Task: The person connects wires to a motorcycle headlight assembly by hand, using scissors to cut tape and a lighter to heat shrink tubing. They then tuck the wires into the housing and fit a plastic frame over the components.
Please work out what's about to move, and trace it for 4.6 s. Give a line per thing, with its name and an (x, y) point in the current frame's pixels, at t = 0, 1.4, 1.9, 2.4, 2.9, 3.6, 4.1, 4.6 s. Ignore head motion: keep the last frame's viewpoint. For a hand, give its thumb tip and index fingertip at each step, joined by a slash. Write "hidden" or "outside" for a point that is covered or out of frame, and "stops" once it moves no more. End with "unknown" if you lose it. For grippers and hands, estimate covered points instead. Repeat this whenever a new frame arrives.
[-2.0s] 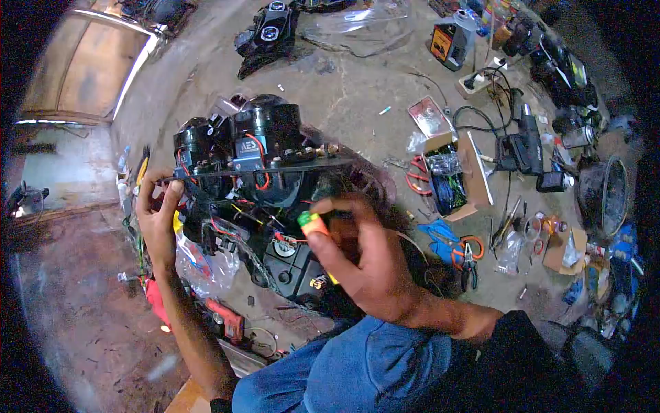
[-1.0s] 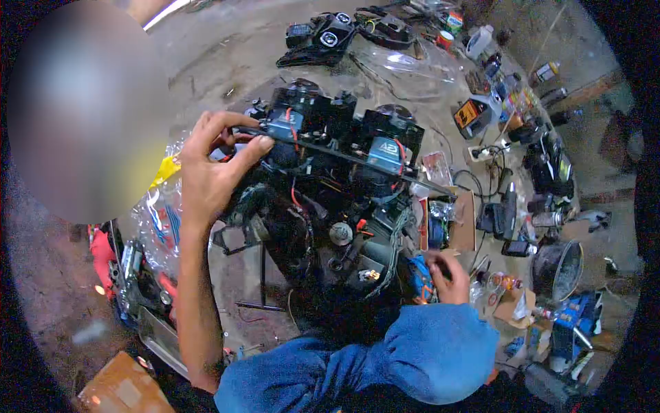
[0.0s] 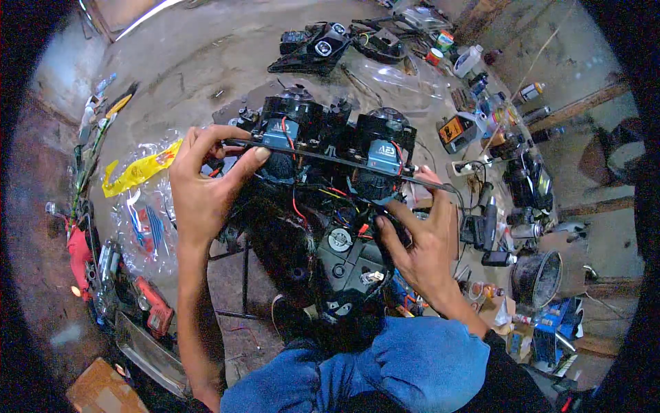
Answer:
black twin-projector headlight assembly: (325, 173) (325, 177) (325, 180) (325, 179) (310, 180) (307, 178) (314, 179) (318, 175)
red, yellow and black headlight wires: (361, 219) (382, 242) (377, 244) (376, 251) (365, 237) (355, 238) (366, 235) (374, 230)
right hand: (386, 225)/(389, 205) (462, 265)/(466, 255) (448, 282)/(449, 265) (447, 276)/(441, 266) (426, 256)/(424, 242) (400, 260)/(391, 262) (453, 239)/(448, 223) (415, 244)/(405, 230)

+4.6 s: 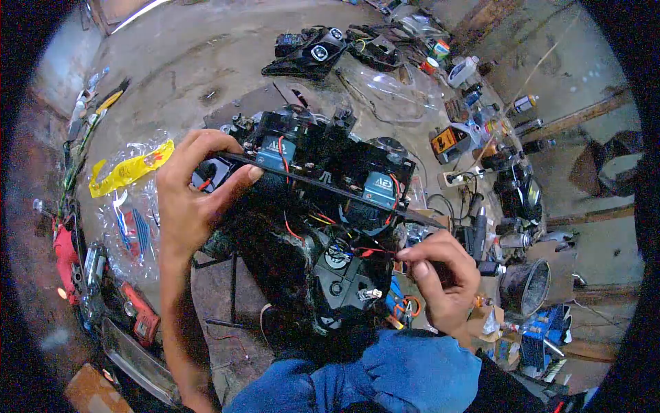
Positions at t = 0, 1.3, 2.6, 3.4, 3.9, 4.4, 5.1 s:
red, yellow and black headlight wires: (376, 251) (381, 261) (372, 226) stops
left hand: (255, 172)/(233, 151) (252, 174)/(233, 156) (245, 203)/(224, 196) (235, 214)/(225, 204) (225, 220)/(217, 199) (215, 211)/(213, 196) (212, 209)/(208, 198)
right hand: (417, 265)/(407, 251) (451, 236)/(449, 227) (453, 153)/(413, 141) (458, 190)/(437, 169) (424, 190)/(443, 161) (430, 171)/(433, 157) (434, 248)/(431, 239)

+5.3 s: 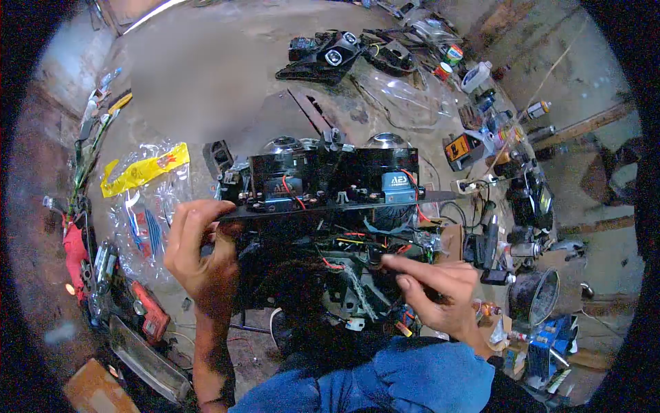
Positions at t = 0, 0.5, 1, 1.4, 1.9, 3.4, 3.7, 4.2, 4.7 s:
black twin-projector headlight assembly: (330, 210) (326, 189) (331, 187) (331, 194) (327, 192) (329, 191) (328, 190) (330, 194) (331, 201)
red, yellow and black headlight wires: (379, 243) (379, 243) (384, 226) (383, 233) (386, 231) (399, 243) (399, 243) (391, 241) (390, 239)
left hand: (226, 218)/(225, 206) (238, 212)/(232, 212) (233, 213)/(229, 215) (233, 218)/(231, 218) stops
right hand: (397, 278)/(389, 260) (383, 265)/(389, 225) (398, 250)/(402, 246) (407, 260)/(409, 247) (411, 261)/(414, 245) (428, 246)/(422, 236) (427, 249)/(420, 241) (419, 258)/(416, 246) (404, 264)/(415, 253)

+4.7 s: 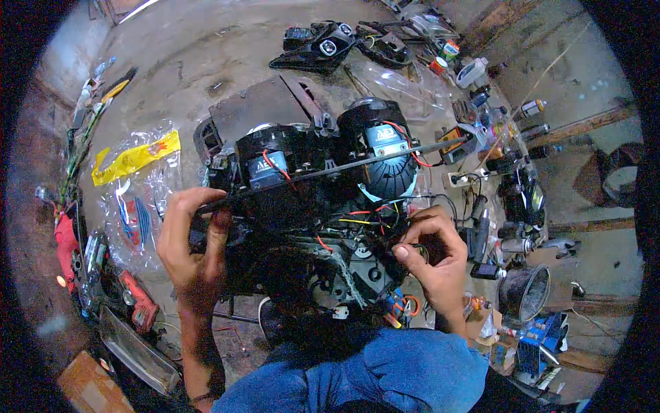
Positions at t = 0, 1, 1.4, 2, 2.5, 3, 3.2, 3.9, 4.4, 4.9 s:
left hand: (220, 210)/(215, 202) (220, 208)/(216, 199) (218, 210)/(216, 201) (289, 269)/(300, 253) (330, 256)/(343, 218) (343, 245)/(350, 217) (348, 241)/(353, 218) (353, 241)/(356, 219) (347, 244)/(357, 222) (341, 245)/(350, 218)
right hand: (394, 250)/(405, 239) (365, 254)/(394, 226) (378, 254)/(405, 230) (372, 254)/(398, 228) (366, 257)/(399, 226) (377, 251)/(409, 225) (376, 250)/(405, 223) (381, 244)/(407, 214) (383, 241)/(432, 184) (370, 242)/(429, 179)

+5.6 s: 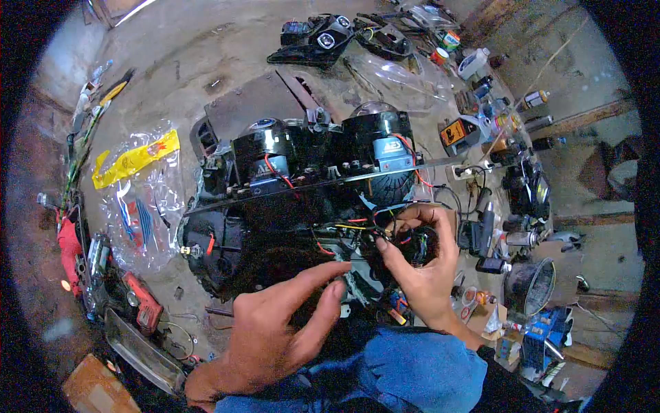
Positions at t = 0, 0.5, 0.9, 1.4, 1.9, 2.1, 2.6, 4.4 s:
left hand: (338, 288)/(341, 262) (342, 260)/(337, 237) (352, 254)/(351, 230) (358, 260)/(354, 225) (344, 255)/(350, 239) (344, 253)/(350, 237) (341, 245)/(353, 245) (358, 248)/(352, 247)
right hand: (381, 241)/(406, 219) (382, 246)/(407, 223) (382, 246)/(402, 227) (384, 244)/(400, 230) stops

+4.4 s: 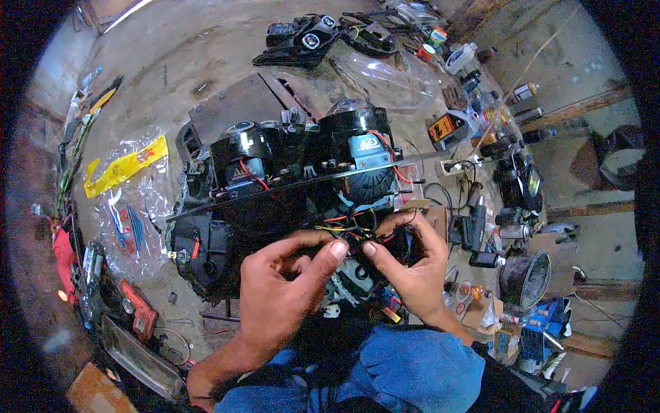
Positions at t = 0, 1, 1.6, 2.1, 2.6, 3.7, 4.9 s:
left hand: (339, 247)/(334, 247) (334, 248)/(337, 250) (332, 249)/(335, 251) (328, 257)/(331, 257) (325, 259)/(323, 252) (327, 262)/(323, 247) (324, 271)/(316, 237)
right hand: (367, 247)/(383, 232) (365, 247)/(379, 233) (364, 249)/(372, 228) (346, 251)/(354, 226) (346, 248)/(351, 222) (354, 242)/(361, 225) (372, 238)/(373, 224)

